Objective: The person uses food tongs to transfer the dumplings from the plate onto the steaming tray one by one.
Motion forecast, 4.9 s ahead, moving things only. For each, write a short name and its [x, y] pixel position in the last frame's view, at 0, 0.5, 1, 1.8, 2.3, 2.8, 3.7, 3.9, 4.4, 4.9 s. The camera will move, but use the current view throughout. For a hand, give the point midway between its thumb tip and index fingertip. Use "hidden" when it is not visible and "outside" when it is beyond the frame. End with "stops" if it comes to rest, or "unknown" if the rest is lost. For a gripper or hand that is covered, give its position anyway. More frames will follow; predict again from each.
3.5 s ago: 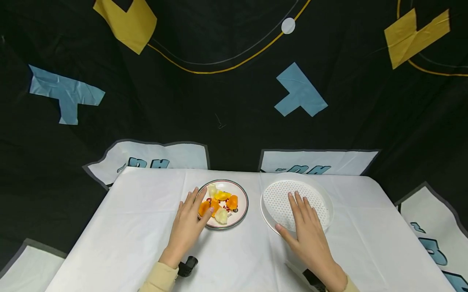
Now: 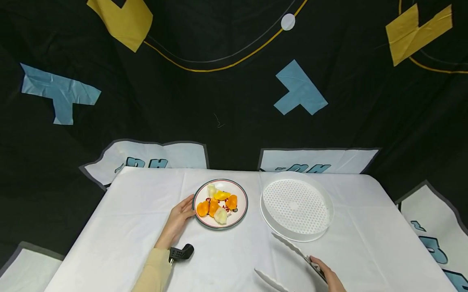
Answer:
metal food tongs with white tips: [306, 276] [294, 251] [285, 230] [265, 211] [262, 209] [260, 208] [270, 202] [279, 200] [303, 198] [314, 198]
orange dumpling: [232, 202] [232, 202] [232, 202] [232, 202] [232, 202] [232, 202] [241, 193] [248, 190] [272, 184] [278, 182]
right hand: [297, 269] [284, 247] [275, 227] [256, 208] [250, 205] [249, 205] [260, 198] [268, 195] [291, 192] [303, 191]

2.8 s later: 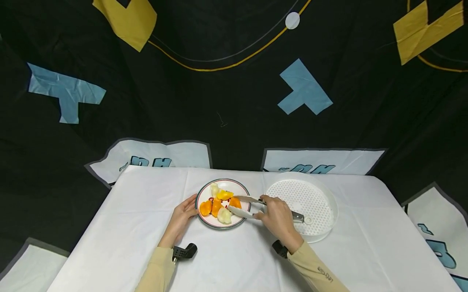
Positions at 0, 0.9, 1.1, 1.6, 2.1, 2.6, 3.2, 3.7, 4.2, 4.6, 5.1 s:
metal food tongs with white tips: [263, 208] [273, 202] [282, 201] [307, 199] [318, 199] [320, 200] [296, 200] [274, 208] [261, 220] [257, 223] [256, 223]
orange dumpling: [235, 202] [243, 193] [251, 190] [275, 185] [281, 182] [291, 185] stops
right hand: [252, 205] [263, 198] [271, 196] [294, 192] [307, 192] [306, 192] [283, 195] [264, 204] [250, 216] [246, 219] [244, 219]

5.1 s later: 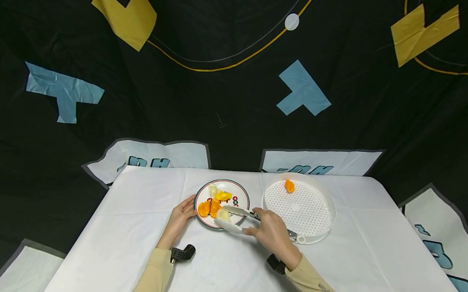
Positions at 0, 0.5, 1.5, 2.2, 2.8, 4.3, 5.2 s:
metal food tongs with white tips: [254, 223] [254, 225] [265, 207] [297, 203] [321, 205] [321, 204] [272, 199]
pale white dumpling: [224, 215] [226, 217] [236, 198] [266, 189] [293, 187] [304, 193] [304, 193]
right hand: [243, 220] [242, 220] [255, 204] [284, 198] [309, 198] [310, 196] [262, 197]

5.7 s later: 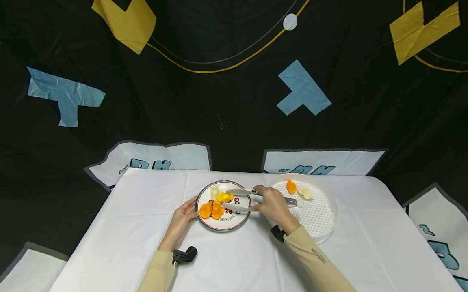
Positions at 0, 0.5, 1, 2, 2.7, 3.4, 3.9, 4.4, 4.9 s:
metal food tongs with white tips: [257, 200] [255, 199] [255, 198] [291, 198] [318, 204] [314, 204] [311, 203] [301, 201] [275, 207]
yellow dumpling: [225, 197] [225, 197] [226, 195] [255, 187] [284, 189] [281, 191] [275, 193] stops
right hand: [246, 197] [244, 196] [246, 196] [279, 194] [307, 198] [302, 199] [300, 198] [290, 196] [264, 204]

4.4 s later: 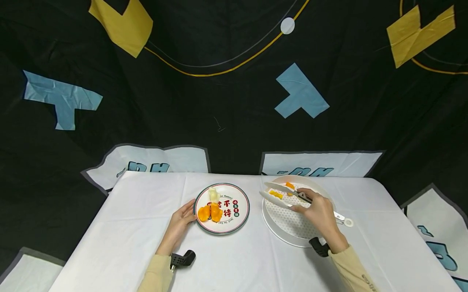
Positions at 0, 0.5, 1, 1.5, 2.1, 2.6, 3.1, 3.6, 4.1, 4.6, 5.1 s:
metal food tongs with white tips: [300, 203] [273, 209] [255, 218] [249, 219] [247, 219] [250, 216] [262, 211] [287, 208] [319, 210] [339, 219] [346, 222]
orange dumpling: [216, 213] [216, 213] [216, 213] [216, 213] [218, 213] [221, 209] [232, 202] [255, 194] [287, 194] [307, 199] [314, 203]
right hand: [288, 197] [263, 206] [243, 214] [237, 215] [237, 215] [240, 212] [253, 207] [277, 203] [308, 206] [328, 212] [335, 216]

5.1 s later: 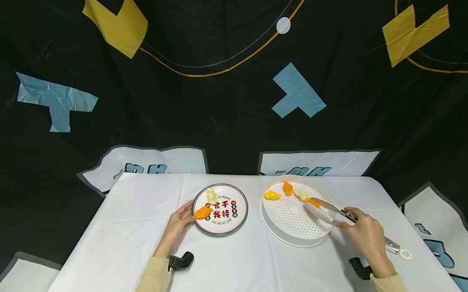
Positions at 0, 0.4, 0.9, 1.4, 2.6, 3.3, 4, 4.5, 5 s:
metal food tongs with white tips: [344, 221] [345, 222] [340, 219] [328, 214] [249, 217] [235, 212] [238, 212] [258, 207] [291, 206]
orange dumpling: [203, 213] [203, 213] [203, 213] [203, 213] [203, 213] [203, 213] [208, 209] [224, 200] [254, 194]
right hand: [333, 215] [333, 215] [329, 213] [314, 209] [239, 212] [225, 209] [230, 209] [249, 204] [280, 202]

